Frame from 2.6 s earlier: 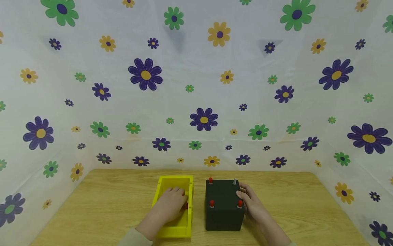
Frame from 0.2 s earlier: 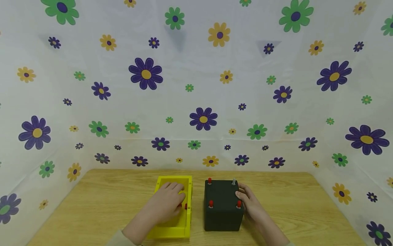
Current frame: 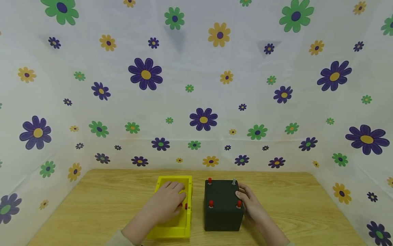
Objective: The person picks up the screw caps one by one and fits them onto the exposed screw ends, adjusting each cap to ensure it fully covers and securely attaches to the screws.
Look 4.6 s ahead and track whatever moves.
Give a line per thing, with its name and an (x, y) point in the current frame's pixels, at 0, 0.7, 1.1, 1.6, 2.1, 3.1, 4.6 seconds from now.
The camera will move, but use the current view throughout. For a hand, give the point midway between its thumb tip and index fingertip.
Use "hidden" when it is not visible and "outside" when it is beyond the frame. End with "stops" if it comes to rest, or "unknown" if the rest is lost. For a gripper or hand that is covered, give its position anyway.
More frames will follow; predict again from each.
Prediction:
red screw cap: (181, 204) (183, 204) (184, 202) (186, 201) (187, 198) (190, 193) (206, 183)
left hand: (179, 197) (181, 196) (181, 195) (182, 194) (183, 192) (186, 187) (201, 178)

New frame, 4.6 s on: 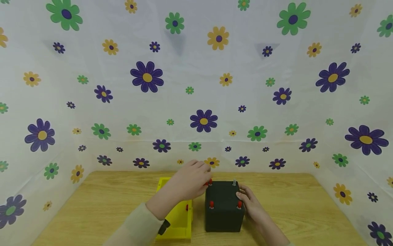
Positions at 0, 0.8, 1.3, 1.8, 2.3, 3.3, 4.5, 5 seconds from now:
red screw cap: (207, 184) (213, 181) (216, 181) (219, 179) (223, 179) (227, 179) (232, 179) (233, 179)
left hand: (202, 179) (207, 177) (210, 176) (213, 175) (217, 174) (222, 174) (226, 174) (228, 174)

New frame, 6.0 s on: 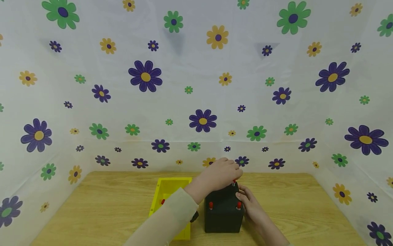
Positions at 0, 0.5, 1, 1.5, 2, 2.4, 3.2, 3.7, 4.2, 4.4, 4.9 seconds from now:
left hand: (228, 175) (228, 177) (225, 176) (225, 176) (228, 178) (227, 179) (227, 179) (227, 181) (223, 187) (220, 188) (207, 191)

